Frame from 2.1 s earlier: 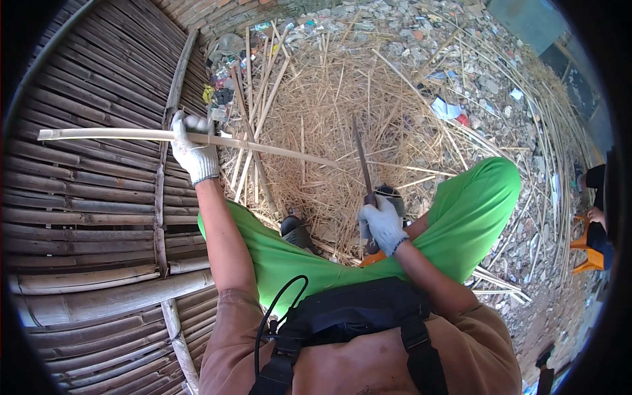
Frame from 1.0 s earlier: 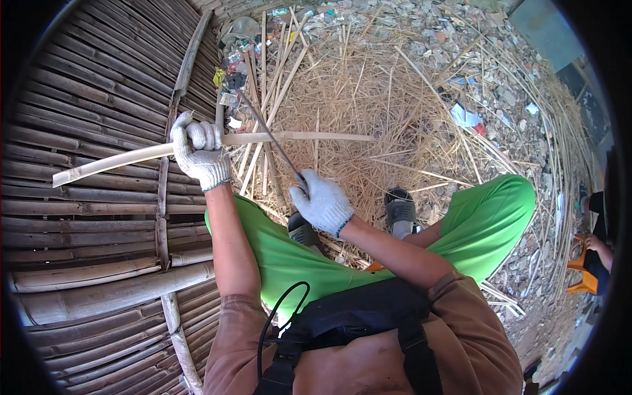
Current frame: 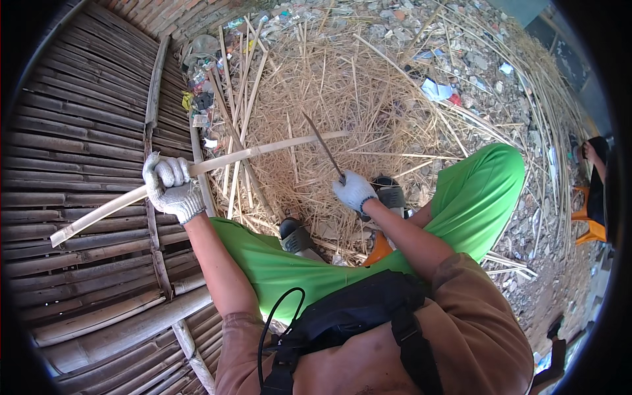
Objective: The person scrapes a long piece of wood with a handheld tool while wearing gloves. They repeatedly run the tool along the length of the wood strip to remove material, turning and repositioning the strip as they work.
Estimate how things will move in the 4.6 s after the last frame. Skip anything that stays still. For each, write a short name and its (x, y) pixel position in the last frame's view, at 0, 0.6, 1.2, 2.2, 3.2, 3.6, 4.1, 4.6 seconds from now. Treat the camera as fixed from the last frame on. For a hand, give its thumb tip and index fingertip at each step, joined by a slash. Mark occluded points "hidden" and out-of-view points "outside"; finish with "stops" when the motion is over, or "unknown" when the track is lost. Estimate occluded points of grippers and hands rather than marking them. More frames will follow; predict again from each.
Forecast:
long bamboo strip: (196, 170) (201, 154) (189, 162) (198, 159) (195, 167) (187, 181) (188, 179) (182, 153)
machete with wooden handle: (332, 160) (334, 158) (334, 158) (351, 167) (353, 169) (305, 177) (287, 177) (338, 171)
left hand: (145, 172)/(155, 158) (129, 191)/(153, 152) (138, 185)/(168, 163) (137, 188)/(166, 158) (123, 203)/(151, 183) (118, 223)/(142, 190) (118, 222)/(146, 185) (179, 144)/(181, 136)
right hand: (334, 183)/(345, 183) (333, 180)/(343, 182) (336, 181)/(345, 183) (344, 186)/(350, 187) (345, 191)/(351, 197) (319, 201)/(328, 201) (313, 197)/(319, 198) (343, 194)/(351, 194)

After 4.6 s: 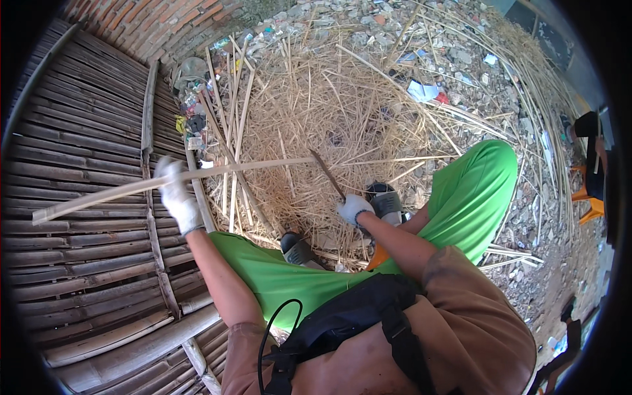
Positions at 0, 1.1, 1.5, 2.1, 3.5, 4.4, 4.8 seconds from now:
long bamboo strip: (180, 177) (174, 174) (192, 160) (197, 137) (176, 190) (182, 200) (187, 192)
machete with wooden handle: (333, 182) (339, 175) (332, 184) (336, 181) (329, 173) (230, 199) (309, 191)
left hand: (176, 168)/(177, 160) (164, 170)/(158, 164) (192, 153)/(178, 146) (194, 143)/(187, 130) (184, 172)/(182, 162) (154, 188)/(167, 173) (163, 181)/(172, 166)
right hand: (339, 204)/(347, 204) (340, 194)/(348, 195) (332, 201)/(343, 204) (336, 199)/(346, 204) (330, 192)/(338, 197) (260, 223)/(271, 222) (304, 205)/(313, 212)

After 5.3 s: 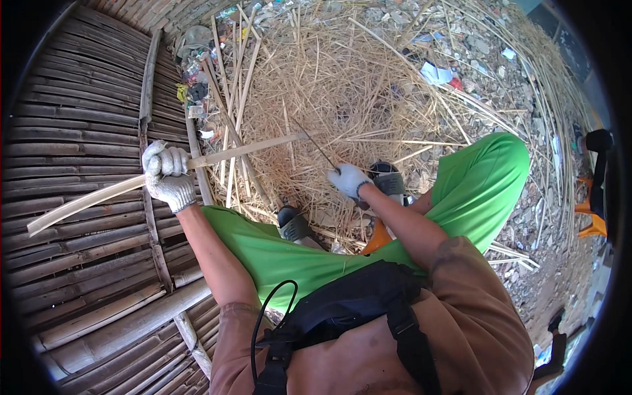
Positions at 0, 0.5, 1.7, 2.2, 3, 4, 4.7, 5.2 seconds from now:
long bamboo strip: (183, 166) (184, 169) (166, 173) (166, 152) (172, 160) (179, 146) (178, 150) (169, 149)
machete with wooden handle: (324, 156) (269, 164) (274, 164) (295, 163) (292, 157) (229, 156) (327, 162) (324, 165)
left hand: (154, 160)/(159, 146) (157, 167)/(160, 149) (156, 158)/(158, 143) (165, 135)/(168, 116) (167, 142)/(168, 130) (139, 157)/(161, 137) (141, 160)/(166, 143) (144, 162)/(169, 145)
right hand: (326, 175)/(336, 181) (293, 188)/(300, 189) (292, 186)/(300, 184) (290, 180)/(300, 184) (310, 178)/(317, 176) (260, 181)/(271, 183) (323, 177)/(327, 181) (320, 178)/(326, 176)

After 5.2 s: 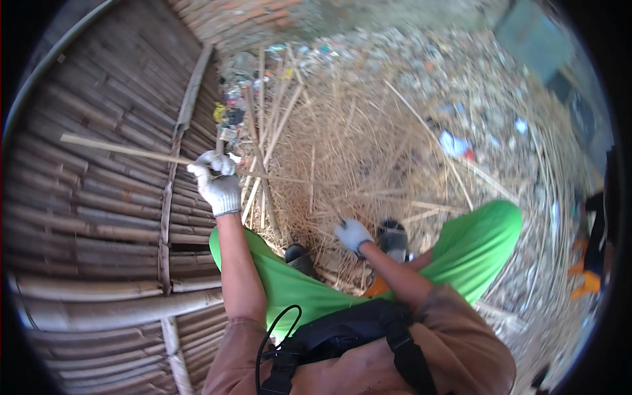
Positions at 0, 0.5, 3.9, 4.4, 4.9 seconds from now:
long bamboo strip: (209, 166) (203, 162) (149, 147) (142, 234) (159, 240)
machete with wooden handle: (337, 214) (329, 211) (258, 162) (270, 195) (257, 231)
left hand: (184, 170)/(210, 162) (193, 166)/(217, 156) (95, 237)/(73, 183) (128, 241)/(149, 229) (129, 245)/(147, 238)
right hand: (332, 225)/(337, 225) (325, 223)/(331, 223) (278, 195)/(292, 192) (281, 217)/(291, 203) (267, 245)/(273, 240)

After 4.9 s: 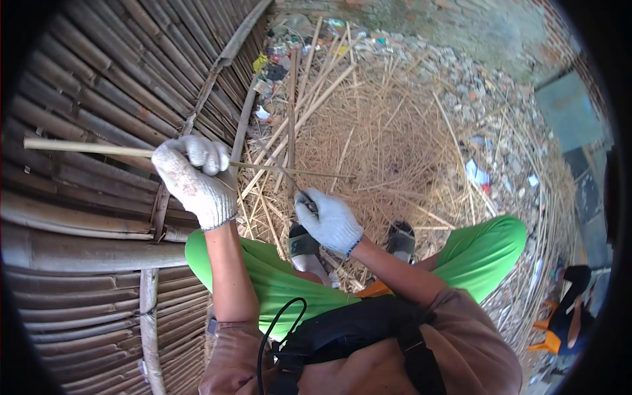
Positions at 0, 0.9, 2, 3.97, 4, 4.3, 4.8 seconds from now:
long bamboo strip: (202, 160) (231, 159) (236, 144) (366, 84) (370, 85) (356, 84) (352, 88)
machete with wooden handle: (298, 190) (329, 198) (297, 179) (357, 154) (367, 166) (331, 114) (346, 136)
left hand: (158, 154)/(184, 153) (142, 145)/(168, 157) (171, 119)/(192, 139) outside/(347, 24) (355, 1)/(347, 25) outside/(329, 29) outside/(322, 31)
right hand: (307, 208)/(311, 205) (337, 213)/(340, 215) (300, 196)/(305, 198) (347, 184)/(347, 196) (353, 187)/(351, 199) (339, 176)/(338, 182) (328, 177)/(334, 180)

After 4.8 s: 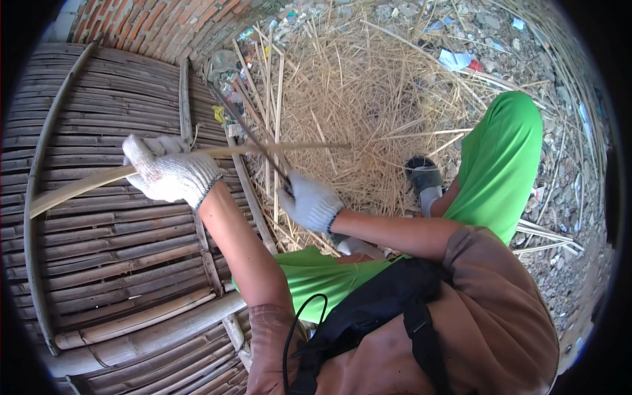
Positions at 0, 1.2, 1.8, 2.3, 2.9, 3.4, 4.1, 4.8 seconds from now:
long bamboo strip: (197, 155) (196, 126) (198, 125) (190, 93) (246, 95) (227, 102) (200, 126) (194, 173)
machete with wooden handle: (265, 153) (259, 144) (261, 138) (333, 147) (326, 134) (322, 136) (286, 133) (338, 159)
left hand: (132, 139)/(147, 161) (140, 100)/(143, 112) (147, 99)/(151, 112) (168, 58)/(173, 61) (177, 21)/(191, 22) (157, 53)/(176, 52) (142, 111)/(166, 110) (143, 177)/(153, 166)
right hand: (271, 194)/(285, 189) (266, 175)/(282, 174) (266, 172)/(283, 175) (336, 173)/(346, 180) (322, 151)/(334, 161) (325, 155)/(336, 166) (294, 156)/(314, 162) (338, 169)/(344, 179)

